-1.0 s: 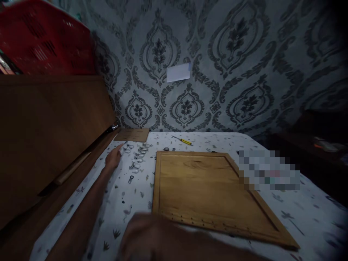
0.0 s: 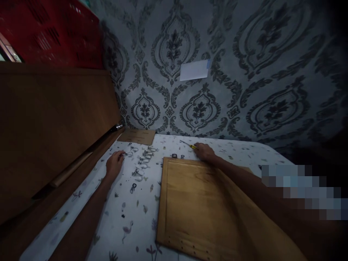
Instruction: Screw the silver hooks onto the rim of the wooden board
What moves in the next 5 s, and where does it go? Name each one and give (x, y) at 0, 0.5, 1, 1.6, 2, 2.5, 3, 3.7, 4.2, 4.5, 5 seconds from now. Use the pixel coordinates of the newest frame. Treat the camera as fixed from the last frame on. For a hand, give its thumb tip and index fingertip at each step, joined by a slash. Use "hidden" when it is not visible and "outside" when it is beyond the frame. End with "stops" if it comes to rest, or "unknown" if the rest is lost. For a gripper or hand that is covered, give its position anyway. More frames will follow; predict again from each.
yellow and black screwdriver: (192, 146) (193, 146) (189, 159) (205, 211) (209, 218) (206, 242) (215, 256) outside outside outside outside
silver metal hook: hidden hidden hidden hidden (130, 168) (179, 213) (177, 244) (177, 254) (173, 253) stops
left hand: (125, 155)/(124, 153) (125, 155)/(123, 153) (125, 156)/(123, 153) (125, 153)/(123, 150) (137, 165)/(137, 168) (175, 218)/(169, 215) (176, 243)/(168, 232) (176, 235)/(171, 227) outside/(175, 245) outside/(178, 253) outside/(174, 250)
right hand: (192, 149)/(193, 146) (191, 147)/(193, 144) (186, 161)/(188, 164) (205, 220)/(202, 215) (209, 230)/(204, 215) (198, 246)/(195, 248) (187, 255)/(192, 246) outside outside outside outside

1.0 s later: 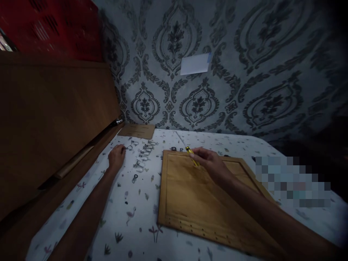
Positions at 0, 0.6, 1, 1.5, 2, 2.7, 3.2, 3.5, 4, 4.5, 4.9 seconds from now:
yellow and black screwdriver: (189, 151) (207, 199) (212, 207) (219, 238) (224, 256) outside (197, 260) outside outside (239, 260) (210, 235)
silver metal hook: hidden hidden (133, 160) (180, 197) (178, 223) (178, 231) (174, 231) (174, 232) (173, 233) (173, 229) (172, 229)
left hand: (127, 149)/(124, 147) (127, 147)/(124, 144) (139, 156)/(139, 159) (176, 201)/(171, 200) (177, 222)/(169, 214) (177, 216)/(172, 210) (175, 245)/(175, 225) (180, 244)/(178, 231) (179, 242)/(174, 230) (171, 241)/(170, 230) (168, 238)/(173, 230)
right hand: (186, 152)/(188, 155) (203, 202)/(201, 199) (207, 210)/(202, 199) (197, 222)/(194, 226) (186, 231)/(191, 224) (177, 249)/(182, 251) (174, 245)/(178, 250) (172, 246)/(177, 252) (179, 254)/(174, 247) (194, 234)/(186, 225) (187, 224)/(182, 226)

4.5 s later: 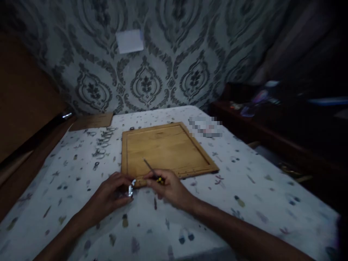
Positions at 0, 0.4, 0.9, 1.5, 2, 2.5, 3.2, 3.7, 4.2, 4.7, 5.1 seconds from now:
yellow and black screwdriver: (157, 176) (148, 175) (148, 178) (148, 179) (147, 180) (147, 181) (148, 180) (146, 181) (141, 184) (143, 181) (143, 185)
left hand: (131, 197)/(130, 191) (129, 196)/(131, 189) (129, 195)/(131, 198) (131, 203)/(130, 210) (129, 198)/(130, 201) stops
right hand: (143, 182)/(141, 180) (140, 179)/(138, 183) (140, 179)/(135, 185) (139, 179)/(136, 185) (140, 181)/(136, 186) (140, 181)/(136, 185) (140, 180)/(136, 186) (140, 180)/(138, 187) (136, 182)/(135, 191) (137, 180)/(136, 186) (139, 183)/(133, 187)

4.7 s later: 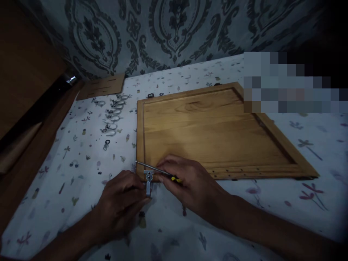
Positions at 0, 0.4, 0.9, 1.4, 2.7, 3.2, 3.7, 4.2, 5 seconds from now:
yellow and black screwdriver: (167, 175) (168, 184) (172, 176) (203, 159) (190, 171) (192, 176) stops
left hand: (145, 193)/(147, 201) (145, 195)/(148, 201) (144, 196)/(149, 201) (145, 196)/(147, 202) (145, 195)/(146, 201) (143, 195)/(148, 200) (150, 200)/(149, 165) (150, 196)/(150, 168) (149, 195)/(151, 168)
right hand: (159, 174)/(156, 181) (161, 179)/(153, 183) (162, 177)/(152, 170) (186, 148)/(174, 146) (167, 173)/(164, 181) (167, 176)/(165, 184) stops

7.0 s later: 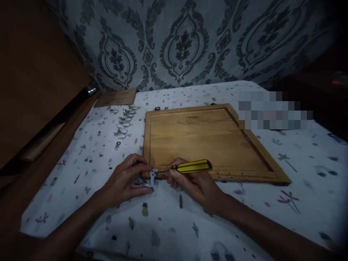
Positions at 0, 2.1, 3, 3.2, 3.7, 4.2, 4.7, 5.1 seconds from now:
left hand: (151, 189)/(154, 170) (105, 118)/(102, 115) (109, 124)/(109, 125) (137, 152)/(136, 151) (153, 172)/(151, 173) (159, 171)/(154, 174) stops

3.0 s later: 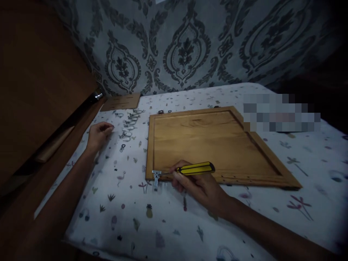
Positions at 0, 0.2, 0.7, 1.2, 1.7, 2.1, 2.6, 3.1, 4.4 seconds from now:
left hand: (115, 128)/(114, 129) (141, 154)/(140, 154) (157, 174)/(155, 176) (162, 173)/(158, 176) (163, 173)/(159, 176) (162, 175)/(161, 176) (156, 170)/(156, 168) (157, 174)/(160, 172) (158, 178)/(161, 175)

